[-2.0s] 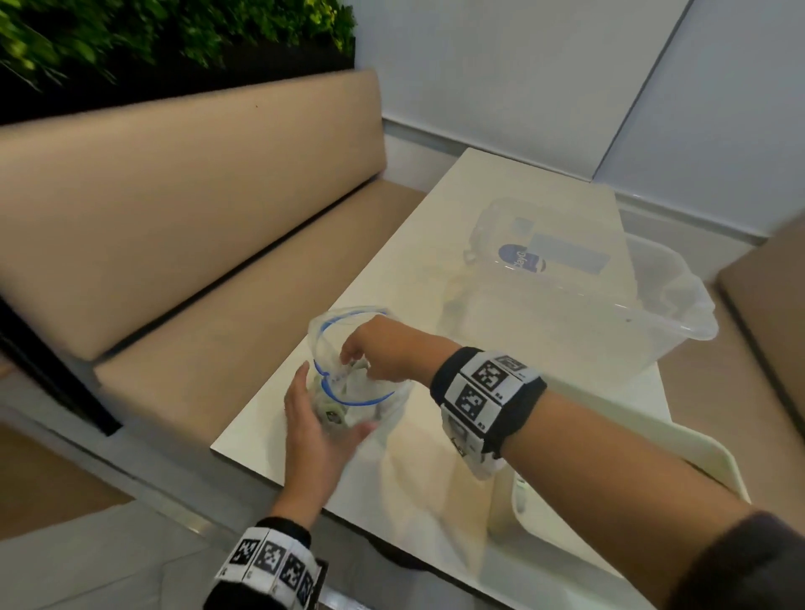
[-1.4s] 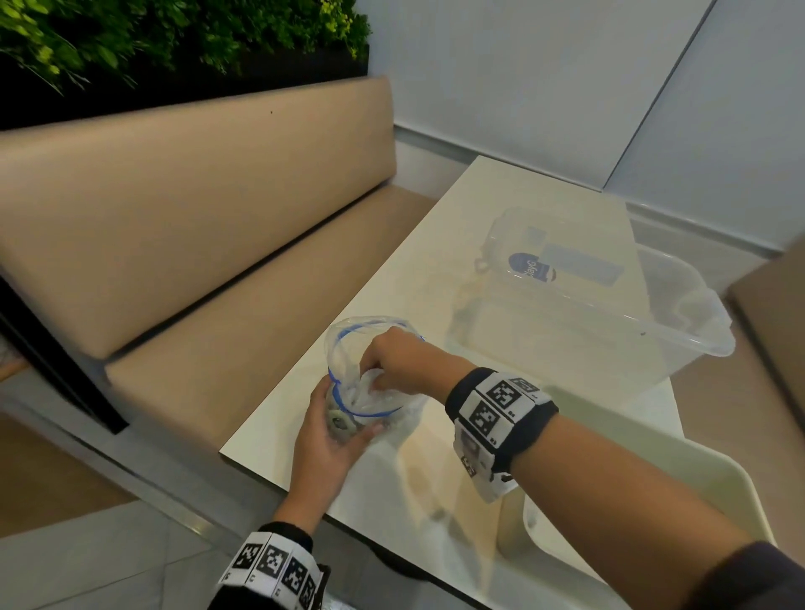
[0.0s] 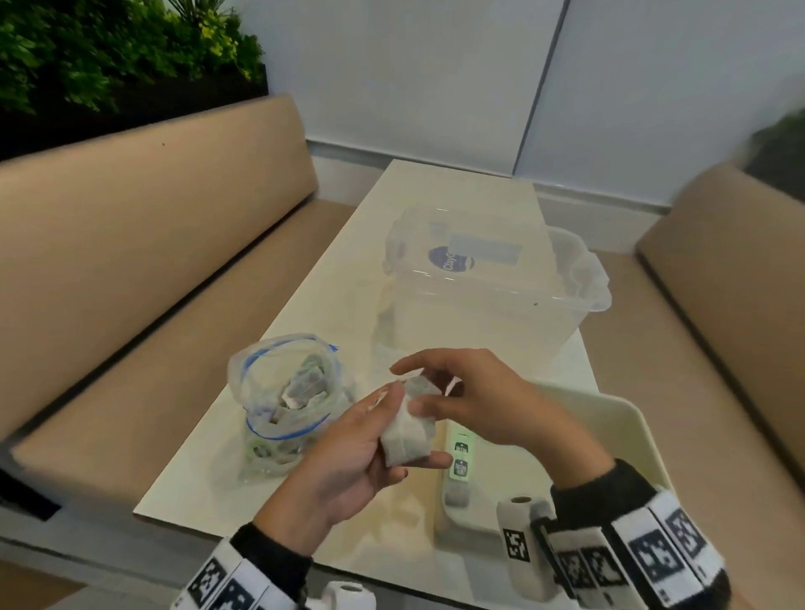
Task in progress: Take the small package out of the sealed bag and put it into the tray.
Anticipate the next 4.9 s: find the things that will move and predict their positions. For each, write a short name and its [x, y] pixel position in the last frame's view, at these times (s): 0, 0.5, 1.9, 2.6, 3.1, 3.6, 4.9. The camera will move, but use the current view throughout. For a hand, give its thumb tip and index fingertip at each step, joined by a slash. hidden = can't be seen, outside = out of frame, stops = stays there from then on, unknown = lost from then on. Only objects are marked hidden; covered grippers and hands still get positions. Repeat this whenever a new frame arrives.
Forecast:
green-tagged tea bag bunch: [407, 428] [426, 420] [400, 439] [410, 420] [360, 433] [360, 431] [395, 438]
green-tagged tea bag: hidden hidden [442, 390] [465, 386] [477, 488] [461, 486] [461, 486]
left hand: [395, 379]/[424, 380] [404, 373]/[420, 369] [451, 428]/[446, 416] [459, 412]/[457, 400] [375, 405]/[390, 395] [357, 389]/[395, 399] [410, 391]/[447, 409]
right hand: [409, 402]/[390, 370] [414, 421]/[407, 392] [448, 391]/[433, 352] [454, 360]/[447, 359] [487, 452]/[467, 479] [488, 450]/[456, 466] [415, 421]/[403, 400]

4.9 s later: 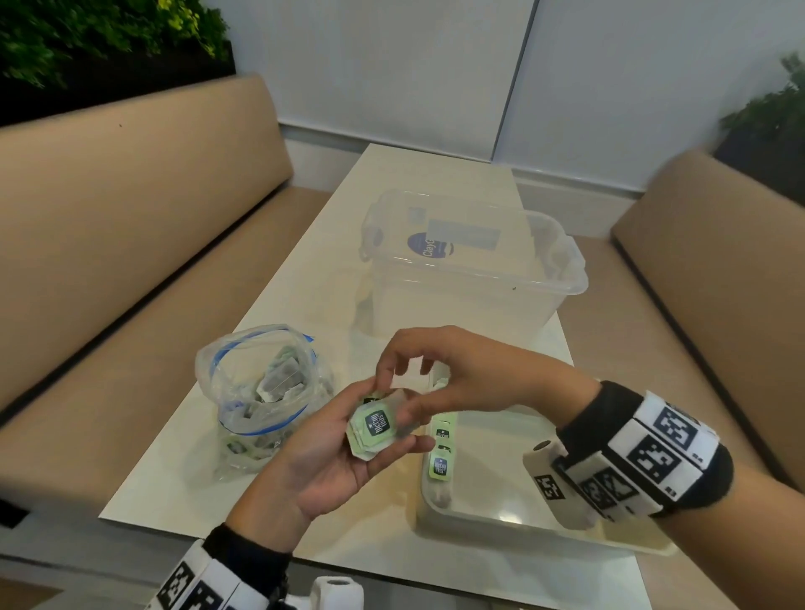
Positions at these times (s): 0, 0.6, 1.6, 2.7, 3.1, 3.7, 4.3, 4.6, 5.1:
green-tagged tea bag bunch: [372, 429] [365, 416] [350, 386] [323, 425] [339, 423] [373, 434] [363, 423] [355, 404] [320, 430]
green-tagged tea bag: hidden [383, 387] [403, 354] [443, 484] stops
green-tagged tea bag: hidden hidden hidden hidden hidden hidden [403, 383] [407, 375] [468, 453]
left hand: [386, 380]/[425, 397] [355, 354]/[418, 381] [421, 386]/[395, 344] [363, 413]/[363, 396] [326, 368]/[382, 393] [362, 359]/[427, 405] [365, 354]/[421, 381] [404, 405]/[404, 381] [344, 386]/[363, 384]
right hand: [393, 411]/[379, 390] [382, 385]/[393, 381] [404, 339]/[403, 327] [465, 460]/[443, 473] [467, 459]/[440, 463] [379, 422]/[360, 406] [392, 376]/[395, 365] [398, 358]/[388, 341] [476, 429]/[455, 460]

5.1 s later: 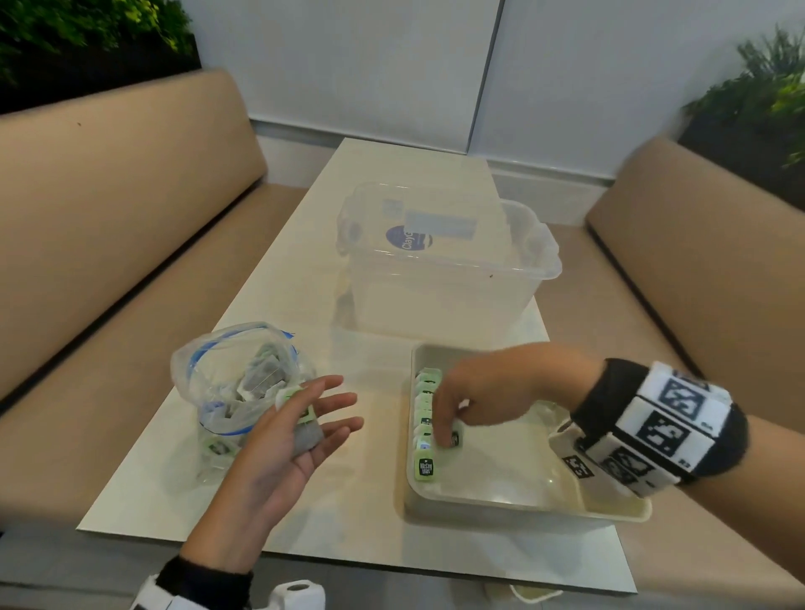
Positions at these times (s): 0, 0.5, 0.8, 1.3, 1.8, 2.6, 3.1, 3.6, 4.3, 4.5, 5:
green-tagged tea bag bunch: [303, 425] [298, 431] [303, 426] [356, 414] [399, 374] [553, 355] [555, 361] [526, 370] [461, 395] [454, 392] [453, 389]
green-tagged tea bag: [450, 436] [429, 473] [428, 473] [443, 474] [443, 474] [438, 487] [429, 486] [426, 487] [426, 471] stops
left hand: [325, 380]/[344, 377] [314, 390]/[339, 385] [321, 386]/[345, 381] [324, 347]/[405, 382] [407, 391]/[418, 383] [450, 459]/[470, 478] [444, 465]/[452, 488] [442, 467]/[449, 491] [348, 491]/[348, 506] [334, 496]/[328, 512] [334, 501]/[329, 517]
right hand: [458, 414]/[439, 445] [447, 452]/[422, 478] [448, 452]/[414, 471] [384, 370]/[368, 349] [407, 374]/[405, 346] [552, 345]/[544, 344] [556, 350]/[543, 355] [529, 356]/[512, 365] [483, 377]/[456, 392] [479, 380]/[461, 387] [476, 379]/[458, 383]

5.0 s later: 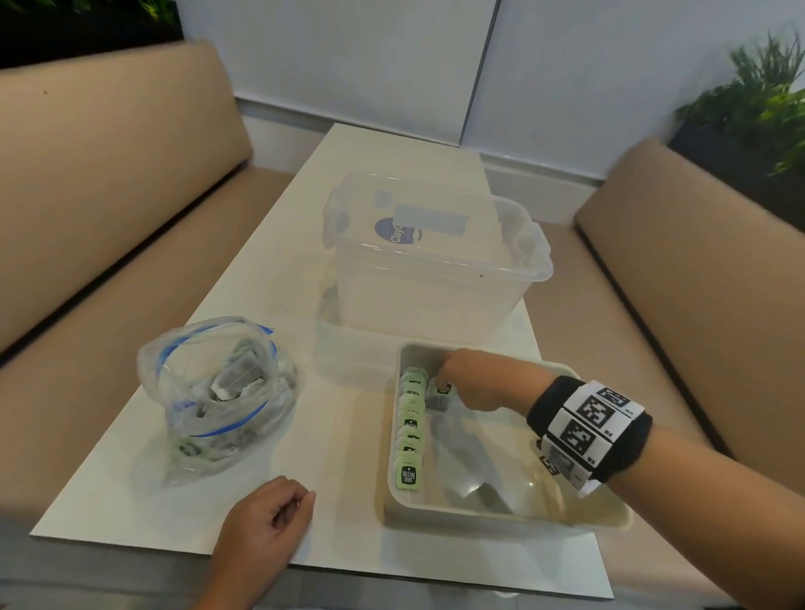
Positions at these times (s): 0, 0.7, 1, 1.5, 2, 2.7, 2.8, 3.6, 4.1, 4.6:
green-tagged tea bag bunch: hidden hidden hidden hidden [226, 356] [209, 313] [206, 320] [299, 397] [292, 401] [307, 402]
green-tagged tea bag: hidden hidden hidden hidden hidden [239, 266] [245, 265] [356, 373] [353, 357] [355, 351]
left hand: [311, 506]/[305, 522] [242, 467]/[145, 440] [239, 434]/[186, 401] [236, 439]/[193, 404] [240, 444]/[159, 402] [174, 365]/[89, 297] [213, 325]/[165, 281] [309, 371]/[318, 358] [308, 388]/[317, 354] [332, 398]/[341, 363]
right hand: [462, 381]/[443, 384] [224, 357]/[223, 358] [224, 374]/[239, 372] [230, 379]/[240, 379] [240, 345]/[254, 341] [230, 297]/[231, 301] [236, 301]/[237, 308] [349, 362]/[335, 343] [366, 336]/[352, 316] [357, 308]/[341, 304]

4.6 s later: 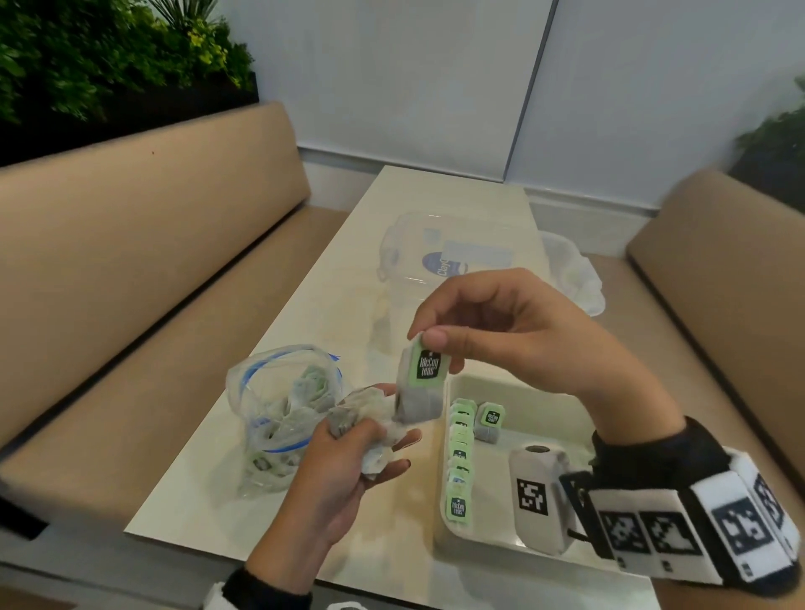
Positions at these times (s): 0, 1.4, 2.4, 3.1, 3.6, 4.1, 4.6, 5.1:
green-tagged tea bag bunch: [367, 425] [350, 427] [380, 453] [373, 434] [385, 446] [397, 453] [390, 456] [411, 437]
green-tagged tea bag: [423, 379] [488, 431] hidden hidden hidden hidden hidden [492, 427]
green-tagged tea bag: hidden hidden hidden hidden hidden hidden [425, 410] [442, 389]
left hand: [390, 423]/[399, 390] [365, 427]/[376, 389] [346, 381]/[414, 407] [358, 399]/[410, 417] [374, 390]/[415, 398] [393, 394]/[422, 389] [390, 399]/[409, 408] [444, 427]/[440, 406]
right hand: [425, 340]/[411, 337] [519, 409]/[487, 417] [399, 458]/[375, 436] [388, 420]/[359, 417] [446, 423]/[376, 408] [395, 445]/[410, 420] [428, 398]/[403, 381] [434, 363]/[427, 373]

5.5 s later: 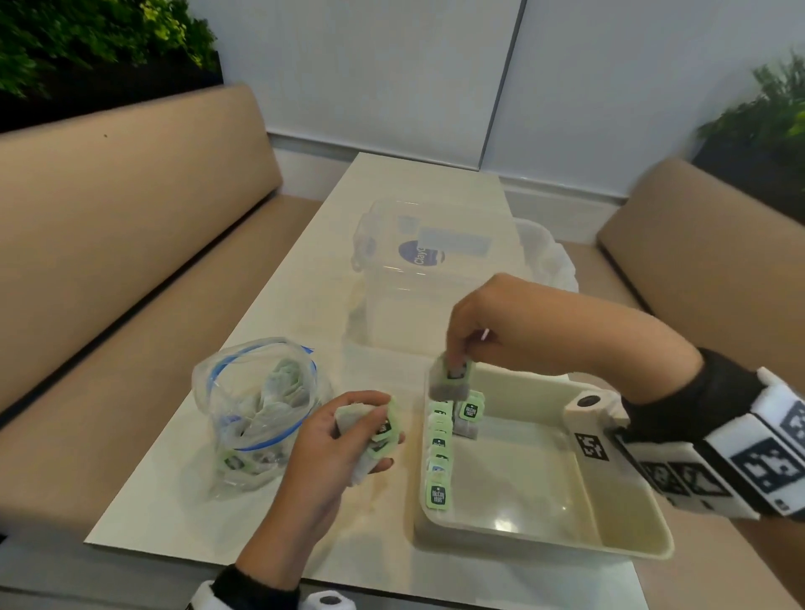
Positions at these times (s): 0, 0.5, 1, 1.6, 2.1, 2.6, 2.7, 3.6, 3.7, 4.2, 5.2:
green-tagged tea bag bunch: [370, 435] [351, 433] [362, 435] [367, 440] [387, 442] [378, 439] [361, 439] [369, 431] [367, 427] [356, 443] [344, 437]
green-tagged tea bag: [449, 379] [468, 425] [467, 425] [467, 425] [467, 425] [467, 425] [467, 425] hidden hidden hidden hidden
green-tagged tea bag: hidden hidden hidden [383, 387] [386, 382] [425, 383] [449, 403] [467, 430] stops
green-tagged tea bag: hidden hidden hidden hidden hidden hidden hidden hidden hidden [386, 403] [487, 442]
left hand: [387, 408]/[391, 401] [361, 412]/[371, 401] [356, 394]/[383, 388] [351, 380]/[382, 385] [410, 422]/[409, 395] [403, 417]/[402, 397] [383, 414]/[383, 397] [355, 392]/[378, 377] [340, 383]/[376, 373] [344, 381]/[379, 379] [361, 409]/[371, 404]
right hand: [469, 345]/[448, 372] [492, 398]/[466, 418] [472, 388]/[444, 391] [389, 392]/[382, 378] [389, 370]/[383, 374] [431, 351]/[412, 374] [470, 373]/[449, 400] [483, 407]/[461, 405] [445, 393]/[436, 393] [389, 388]/[393, 376] [494, 416]/[480, 438]

